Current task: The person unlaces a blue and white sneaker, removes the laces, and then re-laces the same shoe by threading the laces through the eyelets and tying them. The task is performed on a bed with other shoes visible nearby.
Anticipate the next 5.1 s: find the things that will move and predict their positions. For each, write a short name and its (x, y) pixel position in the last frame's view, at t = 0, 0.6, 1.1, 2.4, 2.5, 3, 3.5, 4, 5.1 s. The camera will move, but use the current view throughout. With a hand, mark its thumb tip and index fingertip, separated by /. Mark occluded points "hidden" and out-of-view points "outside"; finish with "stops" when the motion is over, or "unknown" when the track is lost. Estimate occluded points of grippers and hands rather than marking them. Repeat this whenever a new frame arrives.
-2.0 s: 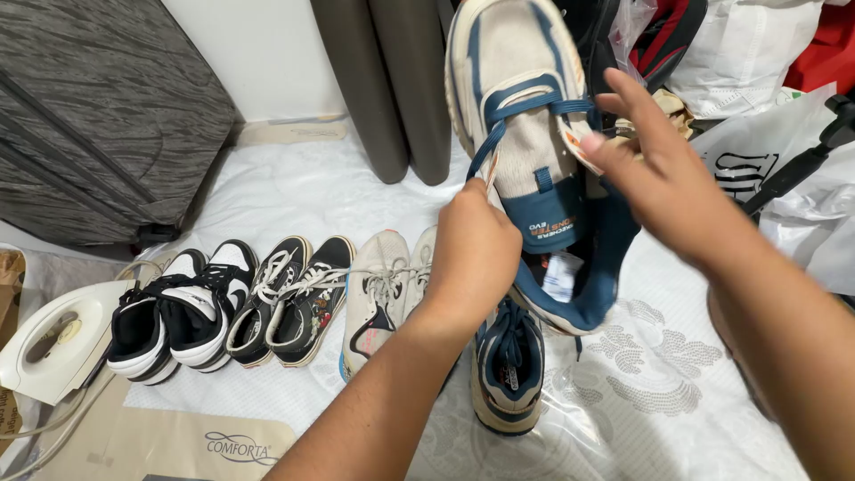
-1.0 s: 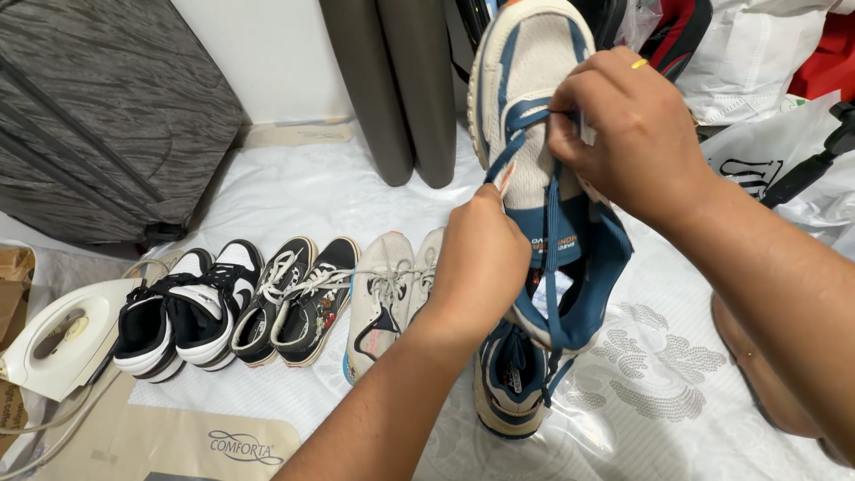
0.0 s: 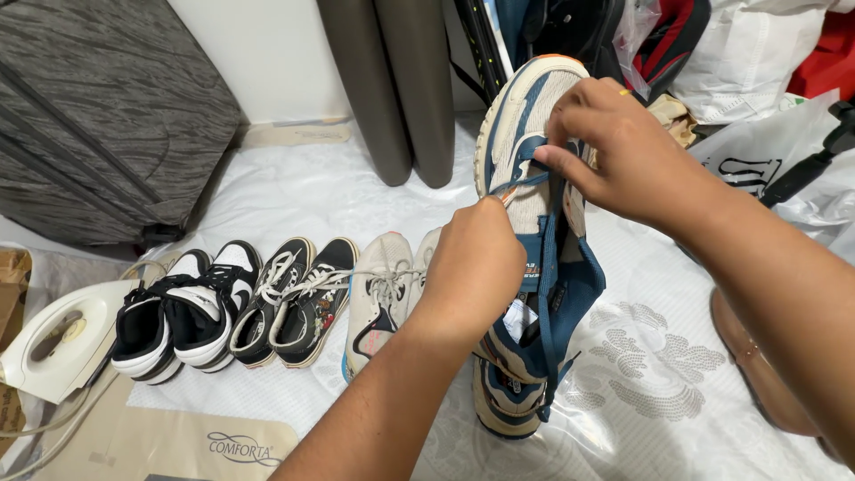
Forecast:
blue and white sneaker: (541, 220) (544, 232) (543, 223) (536, 247) (535, 249) (533, 262) (525, 259) (537, 233) (547, 252)
blue shoelace: (538, 167) (541, 156) (529, 160) (526, 202) (536, 187) (533, 199) (615, 140) (520, 183) (546, 162)
left hand: (498, 239)/(501, 235) (499, 250)/(502, 248) (509, 245)/(512, 251) (499, 260)/(501, 263) (497, 262)/(501, 268) (493, 273)/(500, 275) (480, 272)/(483, 275) (498, 242)/(498, 243) (511, 261)/(511, 265)
right hand: (544, 164)/(554, 147) (562, 115)/(577, 121) (563, 140)/(544, 132) (548, 191)/(518, 177) (558, 160)/(534, 151) (548, 161)/(545, 164) (754, 32)/(767, 27) (529, 193)/(516, 174) (568, 116)/(564, 109)

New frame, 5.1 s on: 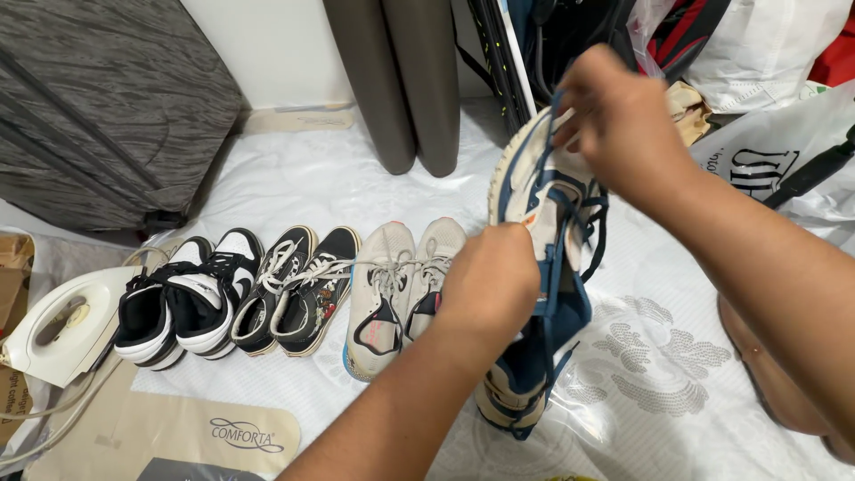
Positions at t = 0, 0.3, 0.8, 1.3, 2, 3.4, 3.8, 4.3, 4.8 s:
blue and white sneaker: (550, 247) (575, 247) (541, 209) (548, 222) (550, 233) (511, 211) (468, 212) (509, 218) (542, 235)
blue shoelace: (552, 154) (613, 140) (568, 155) (556, 164) (708, 179) (552, 171) (629, 144) (607, 181) (643, 158)
left hand: (513, 257)/(514, 261) (549, 265)/(545, 275) (501, 230)/(504, 228) (521, 240)/(518, 240) (504, 250)/(507, 243) (457, 227)/(463, 216) (426, 245)/(436, 231) (451, 234)/(456, 230) (474, 251)/(486, 229)
right hand: (576, 105)/(572, 97) (640, 17)/(645, 39) (577, 122)/(580, 99) (548, 133)/(566, 134) (700, 120)/(672, 141) (558, 156)/(568, 148) (687, 109)/(711, 75) (634, 118)/(628, 117) (685, 127)/(689, 120)

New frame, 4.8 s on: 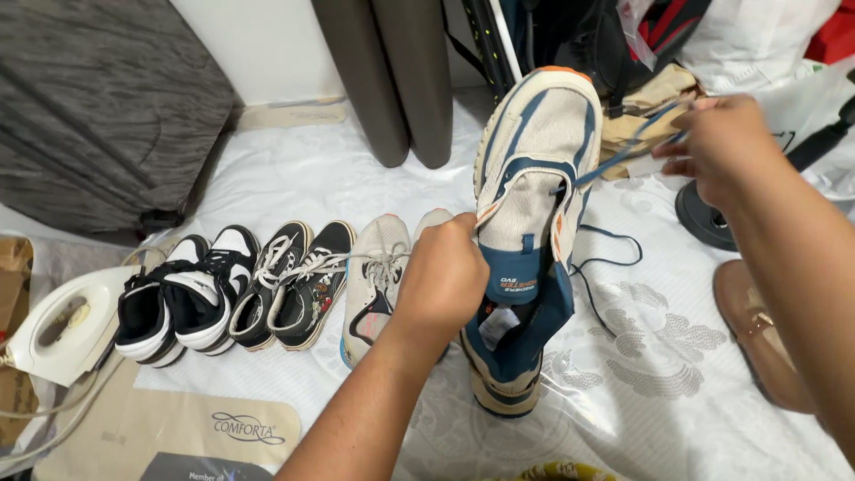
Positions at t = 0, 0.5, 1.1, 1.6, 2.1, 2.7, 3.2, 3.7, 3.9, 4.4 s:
blue and white sneaker: (529, 224) (546, 210) (554, 205) (529, 219) (592, 244) (600, 292) (606, 311) stops
blue shoelace: (635, 150) (609, 230) (636, 229) (653, 299) (635, 256) (735, 276) (765, 244) (671, 241) (621, 245) (649, 213)
left hand: (461, 241)/(474, 219) (483, 228)/(494, 215) (492, 223)/(502, 207) (479, 233)/(490, 212) (544, 230)/(544, 229) (574, 282)/(567, 284) (728, 248)/(728, 257) (548, 153)/(546, 151) (506, 195)/(505, 186) (565, 219)/(537, 217)
right hand: (676, 118)/(680, 111) (600, 168)/(609, 159) (594, 163)/(596, 151) (647, 258)/(651, 256) (606, 350)/(615, 336) (773, 282)/(768, 282) (824, 246)/(805, 244) (689, 282)/(678, 282) (692, 269)/(683, 261) (705, 180)/(700, 176)

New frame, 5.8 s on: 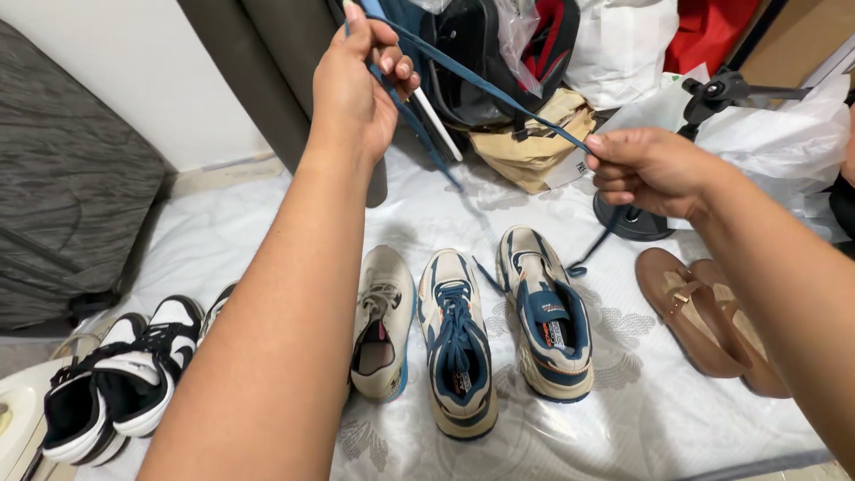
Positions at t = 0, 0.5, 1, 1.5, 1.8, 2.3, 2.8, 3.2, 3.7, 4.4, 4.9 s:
blue and white sneaker: (545, 314) (545, 314) (545, 314) (545, 314) (545, 314) (545, 314) (545, 314) (545, 314) (545, 314) (545, 296) (545, 293)
blue shoelace: (488, 90) (529, 141) (533, 116) (567, 205) (562, 164) (512, 174) (613, 172) (648, 150) (664, 211) (639, 315) (596, 302)
left hand: (361, 12)/(386, 40) (561, 14)/(569, 44) (483, 76)/(422, 74) (521, 183)/(496, 99) (544, 178)/(543, 204) (459, 105)/(484, 132) (547, 131)/(565, 150) (554, 157)/(559, 163) (598, 212)/(563, 150) (558, 300)/(517, 270) (537, 308)/(523, 281)
right hand: (595, 137)/(597, 164) (500, 150)/(480, 145) (556, 97)/(536, 138) (521, 130)/(531, 152) (609, 68)/(616, 82) (568, 182)/(549, 179) (602, 186)/(585, 198) (637, 155)/(634, 176) (626, 192)/(627, 199) (624, 275)/(625, 282) (581, 299)/(588, 290)

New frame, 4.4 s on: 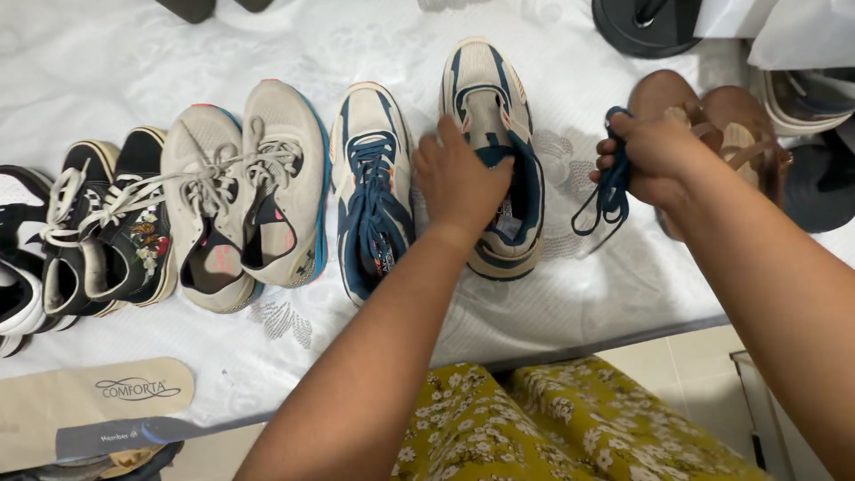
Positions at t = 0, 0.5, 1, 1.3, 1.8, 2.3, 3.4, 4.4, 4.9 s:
blue and white sneaker: (492, 154) (495, 144) (508, 160) (490, 155) (475, 168) stops
blue and white sneaker: (371, 190) (371, 190) (371, 190) (371, 190) (376, 184) (378, 194) (347, 203) (347, 203) (334, 204)
blue shoelace: (612, 180) (562, 151) (558, 141) (550, 160) (449, 263) stops
blue shoelace: (370, 184) (370, 184) (370, 184) (370, 184) (370, 184) (370, 184) (364, 189) (357, 181) (352, 164)
left hand: (505, 163)/(451, 119) (477, 173)/(462, 133) (481, 188)/(470, 154) (466, 174)/(453, 142) (354, 188)/(327, 159) (354, 227)/(344, 220) (356, 202)/(352, 201) (264, 98)/(259, 91) (332, 199)/(300, 143)
right hand: (607, 117)/(607, 126) (545, 149)/(557, 135) (552, 161)/(567, 138) (550, 166)/(557, 149) (488, 137)/(483, 118) (399, 226)/(422, 206) (365, 190)/(375, 189) (387, 185)/(385, 177) (373, 136)/(371, 120)

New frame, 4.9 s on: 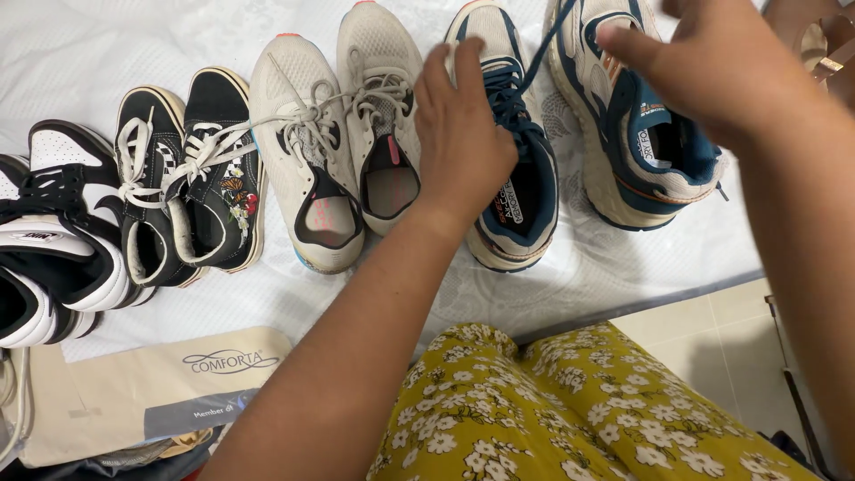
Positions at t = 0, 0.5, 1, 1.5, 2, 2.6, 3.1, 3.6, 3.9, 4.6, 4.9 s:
blue shoelace: (521, 87) (515, 101) (516, 110) (531, 109) (534, 131) (509, 122) (512, 131) (503, 122) (500, 115) (484, 110) (490, 109)
left hand: (497, 130)/(480, 57) (508, 151)/(509, 138) (530, 152)/(517, 146) (488, 72)/(473, 69) (509, 138)/(486, 130) (496, 109)/(480, 117) (512, 99)/(505, 112) (497, 113)/(496, 127) (503, 82)/(498, 105) (466, 82)/(465, 108) (475, 67)/(473, 85)
right hand: (585, 41)/(586, 20) (661, 43)/(661, 11) (579, 151)/(564, 120) (617, 94)/(621, 106) (626, 127)/(650, 68) (551, 172)/(543, 130) (564, 173)/(560, 125) (551, 173)/(552, 127) (545, 179)/(544, 132) (535, 178)/(549, 143) (531, 179)/(549, 141)

